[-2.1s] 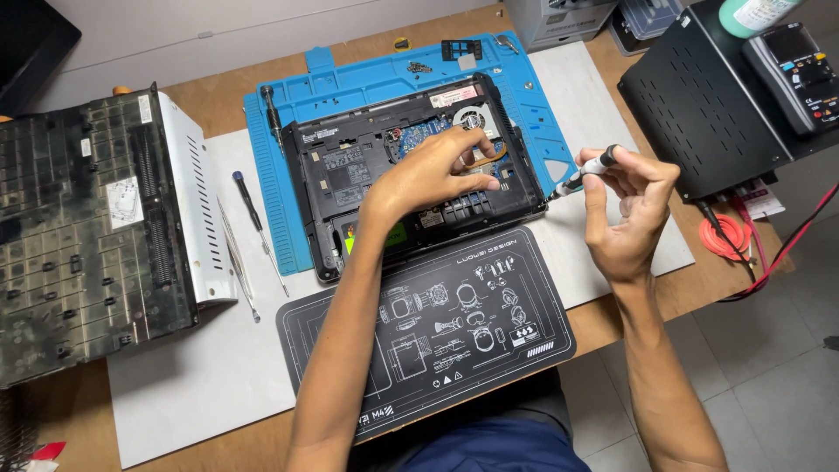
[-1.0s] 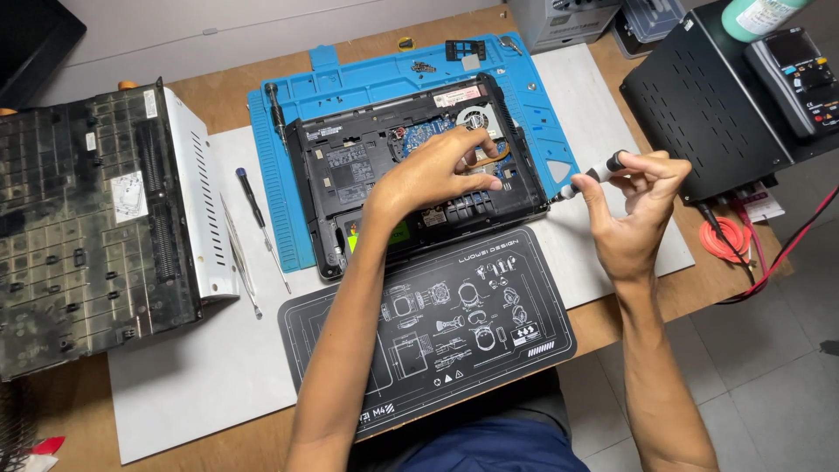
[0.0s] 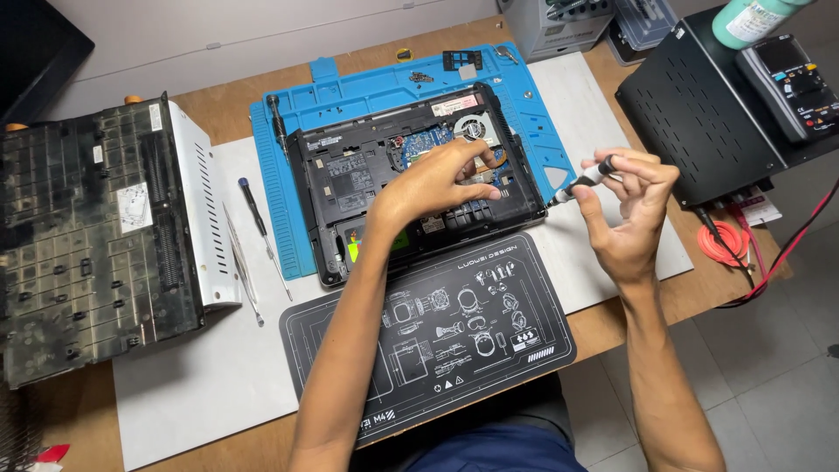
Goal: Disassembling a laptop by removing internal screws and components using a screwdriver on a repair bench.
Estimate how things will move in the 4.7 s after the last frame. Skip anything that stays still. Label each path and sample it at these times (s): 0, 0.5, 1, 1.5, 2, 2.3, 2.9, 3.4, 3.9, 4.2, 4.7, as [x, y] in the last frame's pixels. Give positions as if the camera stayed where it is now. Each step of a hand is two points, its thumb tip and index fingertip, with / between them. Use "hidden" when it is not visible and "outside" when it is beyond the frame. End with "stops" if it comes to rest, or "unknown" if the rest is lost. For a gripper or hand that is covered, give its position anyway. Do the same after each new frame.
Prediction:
black and white screwdriver: [583, 181] [585, 187] [586, 185] [581, 186] [577, 185] [580, 180] [534, 142] [423, 105] [421, 104] [432, 101] [476, 117]
small grey card: [467, 71] [467, 71] [467, 71] [467, 71] [467, 71] [467, 71] [467, 71] [465, 73] [469, 73] [486, 50] [528, 219]
left hand: [500, 197]/[494, 170] [507, 201]/[497, 176] [524, 212]/[518, 189] [536, 212]/[538, 186] [534, 212]/[536, 184] [534, 211]/[536, 182] [543, 171]/[542, 173] [447, 117]/[456, 119] [445, 116]/[455, 121] [458, 115]/[465, 120] [492, 136]/[495, 142]
right hand: [575, 183]/[616, 158] [572, 191]/[628, 174] [583, 188]/[626, 172] [571, 190]/[609, 169] [570, 186]/[606, 169] [577, 181]/[609, 163] [542, 128]/[568, 90] [476, 65]/[468, 59] [472, 71]/[476, 69] [495, 49]/[500, 49] [535, 232]/[534, 219]

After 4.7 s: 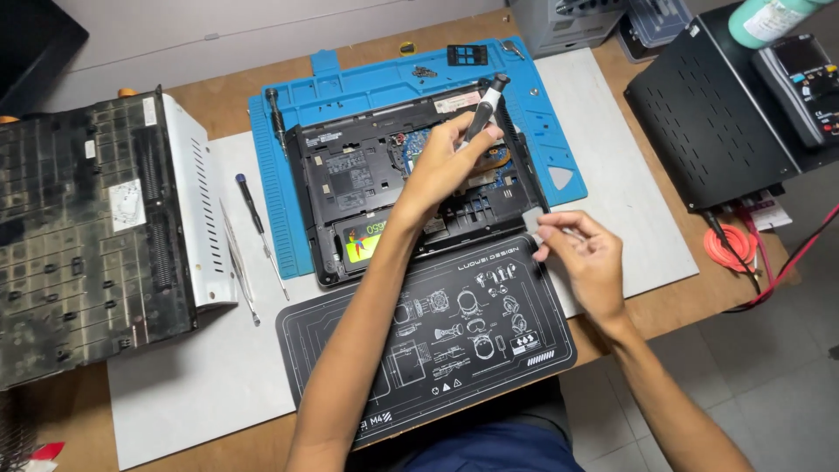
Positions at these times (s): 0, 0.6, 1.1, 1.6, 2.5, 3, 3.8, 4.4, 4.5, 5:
black and white screwdriver: [482, 113] [479, 112] [479, 110] [486, 119] [526, 198] [534, 201] [533, 205] [537, 208] [564, 200] [568, 276]
small grey card: [534, 219] [533, 245] [529, 236] [523, 235] hidden hidden hidden hidden hidden hidden
left hand: [499, 133]/[501, 139] [493, 131]/[494, 141] [495, 130]/[494, 141] [497, 138]/[493, 150] [522, 234]/[504, 172] [528, 237]/[502, 177] [522, 239]/[503, 177] [520, 238]/[504, 179] [526, 233]/[503, 179] [515, 240]/[506, 186]
right hand: [541, 232]/[540, 219] [536, 254]/[543, 240] [539, 249]/[530, 252] [530, 242]/[519, 245] [528, 232]/[541, 209] [529, 233]/[540, 214] [528, 225]/[571, 206] [549, 218]/[540, 203] [592, 218]/[576, 195] [572, 296]/[572, 293]

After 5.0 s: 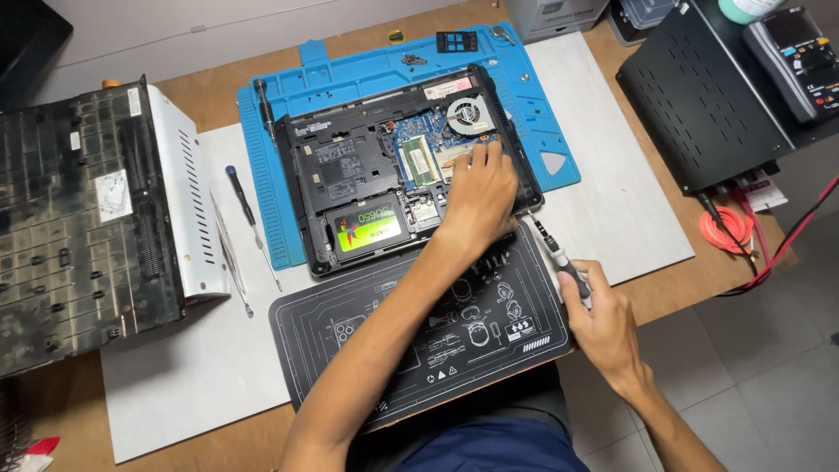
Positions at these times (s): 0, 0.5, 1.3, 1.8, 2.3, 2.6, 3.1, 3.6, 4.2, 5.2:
black and white screwdriver: [561, 260] [549, 265] [547, 260] [544, 259] [544, 260] [564, 248] [562, 178] [466, 80] [337, 33] [359, 37]
black plastic slotted card insert: [456, 42] [456, 42] [456, 42] [456, 42] [456, 42] [456, 42] [456, 42] [456, 42] [456, 42] [475, 42]
left hand: [507, 226]/[498, 171] [509, 227]/[497, 172] [517, 223]/[495, 178] [514, 219]/[495, 181] [509, 212]/[498, 173] [496, 193]/[497, 171] [507, 174]/[519, 166] [428, 119]/[433, 103] [343, 86]/[348, 62] [353, 89]/[360, 70]
right hand: [565, 280]/[565, 277] [552, 281]/[549, 266] [550, 284]/[551, 260] [546, 281]/[548, 258] [547, 278]/[546, 264] [569, 265]/[574, 263] [545, 189]/[549, 169] [503, 170]/[510, 136] [460, 52]/[464, 46] [484, 44]/[474, 36]

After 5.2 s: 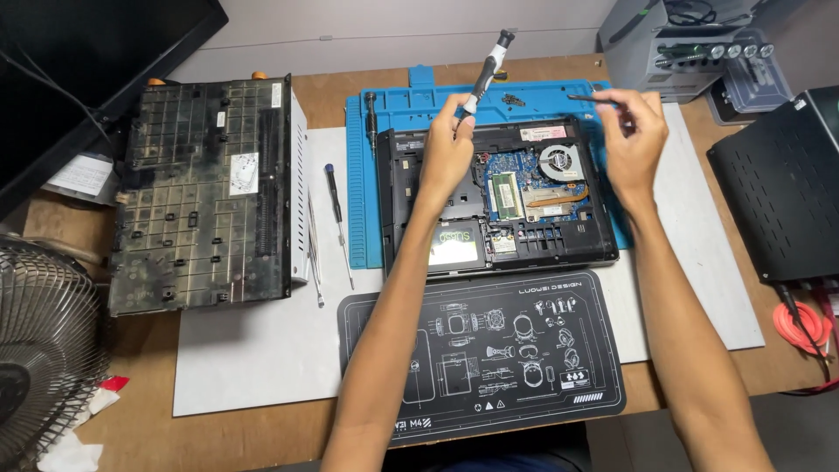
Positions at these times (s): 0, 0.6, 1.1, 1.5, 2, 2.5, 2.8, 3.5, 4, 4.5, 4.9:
black and white screwdriver: [486, 76] [475, 81] [473, 85] [476, 88] [477, 88] stops
black plastic slotted card insert: [590, 100] [637, 216] [625, 217] [630, 217] [635, 221] [646, 224] [641, 227] [644, 243] hidden hidden hidden
right hand: [602, 104]/[595, 95] [647, 219]/[653, 186] [636, 217]/[634, 194] [640, 215]/[645, 198] [645, 215]/[650, 201] [632, 218]/[642, 213] [627, 219]/[638, 223] [627, 224]/[624, 239] [579, 269]/[618, 231] [584, 268]/[617, 236] [587, 265]/[616, 232]

